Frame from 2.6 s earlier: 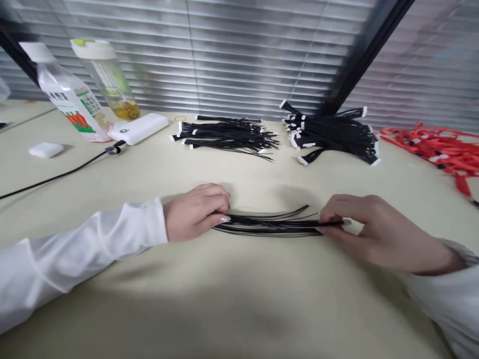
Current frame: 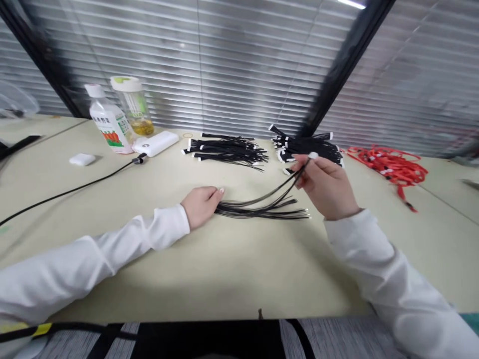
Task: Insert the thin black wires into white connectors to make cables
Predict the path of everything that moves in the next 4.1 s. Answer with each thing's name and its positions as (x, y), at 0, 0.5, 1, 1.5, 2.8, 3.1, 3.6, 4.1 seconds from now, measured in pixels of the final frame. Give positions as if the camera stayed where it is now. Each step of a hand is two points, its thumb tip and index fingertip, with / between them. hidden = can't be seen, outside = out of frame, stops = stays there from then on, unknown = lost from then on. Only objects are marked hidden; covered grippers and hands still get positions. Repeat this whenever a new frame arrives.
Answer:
bundle of thin black wires with white connectors: (258, 210) (242, 241) (250, 238) (265, 226) (242, 229) (243, 229) (247, 236) (246, 237)
left hand: (226, 192)/(214, 207) (232, 192)/(222, 210) (221, 240)/(200, 243) (235, 240)/(219, 235) (222, 185)/(219, 202) (221, 183)/(218, 203) (222, 187)/(222, 206) (225, 191)/(224, 208)
right hand: (302, 162)/(291, 170) (235, 194)/(248, 202) (260, 179)/(266, 193) (300, 167)/(298, 176) (229, 196)/(231, 195) (249, 199)/(246, 205) (253, 214)/(261, 218) unknown

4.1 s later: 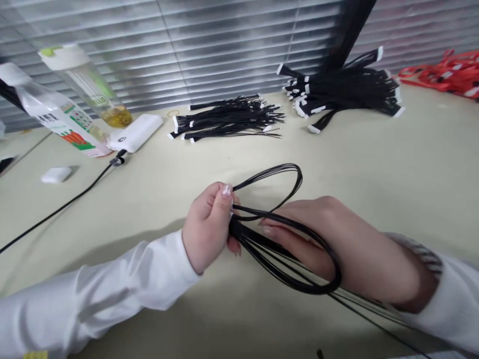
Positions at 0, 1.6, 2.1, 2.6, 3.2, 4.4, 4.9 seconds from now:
bundle of thin black wires with white connectors: (277, 249) (282, 263) (283, 265) (281, 280) (285, 289) (288, 273) (289, 273)
left hand: (230, 183)/(234, 206) (239, 187)/(237, 214) (239, 188)/(238, 219) (242, 197)/(241, 230) (254, 207)/(245, 238) (237, 187)/(241, 215) (240, 189)/(243, 217)

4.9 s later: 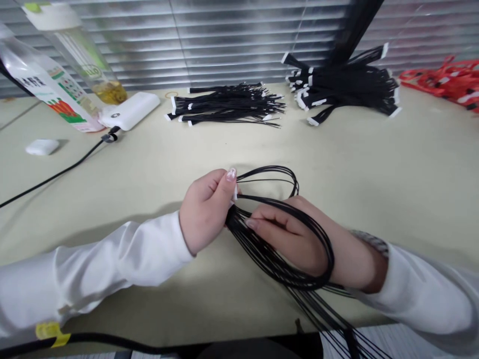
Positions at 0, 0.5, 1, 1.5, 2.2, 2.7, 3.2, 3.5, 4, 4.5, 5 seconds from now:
bundle of thin black wires with white connectors: (277, 249) (276, 252) (276, 258) (277, 245) (277, 243) (277, 264) (278, 265) (276, 265) (278, 243) (276, 243) (280, 249)
left hand: (236, 169)/(237, 198) (240, 172)/(239, 200) (246, 175)/(236, 204) (241, 171)/(231, 202) (237, 169)/(232, 202) (244, 181)/(237, 213) (246, 184)/(240, 216) (248, 184)/(240, 217) (242, 172)/(238, 204) (233, 166)/(235, 193) (238, 171)/(237, 199)
right hand: (250, 222)/(261, 240) (255, 225)/(260, 240) (295, 211)/(304, 224) (317, 171)/(309, 161) (389, 108)/(394, 136) (268, 200)/(277, 221) (270, 200)/(285, 221) (271, 202)/(273, 214) (275, 203)/(281, 179) (263, 229)/(271, 245) (253, 234)/(256, 246)

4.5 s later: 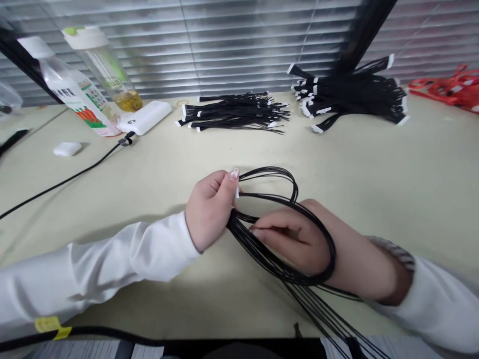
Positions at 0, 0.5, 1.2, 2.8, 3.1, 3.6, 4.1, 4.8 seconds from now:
bundle of thin black wires with white connectors: (275, 244) (280, 250) (281, 249) (279, 249) (276, 258) (275, 270) (275, 276) (278, 263)
left hand: (237, 169)/(238, 195) (242, 173)/(240, 201) (244, 173)/(241, 202) (243, 172)/(240, 206) (243, 175)/(238, 211) (251, 186)/(245, 217) (257, 195)/(247, 222) (247, 178)/(244, 206)
right hand: (264, 230)/(271, 247) (254, 234)/(256, 247) unknown

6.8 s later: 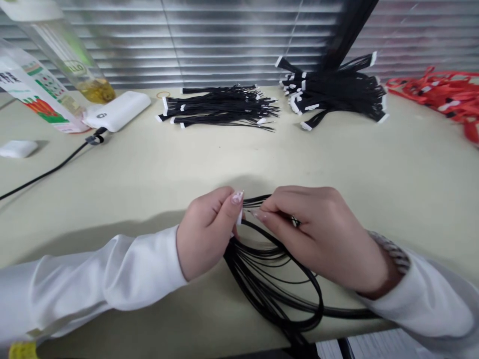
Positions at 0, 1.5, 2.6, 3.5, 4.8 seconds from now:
bundle of thin black wires with white connectors: (271, 274) (266, 236) (267, 243) (268, 270) (261, 246)
left hand: (241, 191)/(236, 223) (220, 163)/(228, 191) (228, 169)/(229, 200) (241, 186)/(235, 220) (227, 164)/(227, 194)
right hand: (263, 212)/(266, 228) (265, 231)/(278, 247) unknown

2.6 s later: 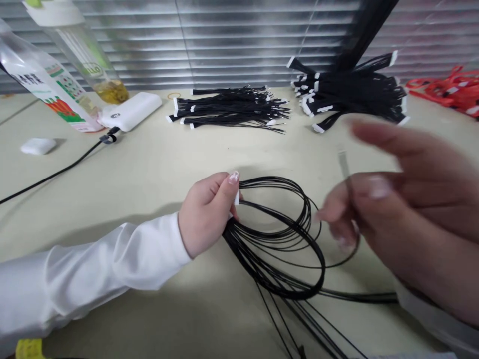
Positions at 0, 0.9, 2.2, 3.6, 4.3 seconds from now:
bundle of thin black wires with white connectors: (275, 249) (277, 278) (269, 252) (272, 247) (266, 247)
left hand: (237, 171)/(237, 203) (250, 189)/(243, 223) (237, 165)/(235, 196) (236, 169)/(234, 200) (242, 185)/(238, 218)

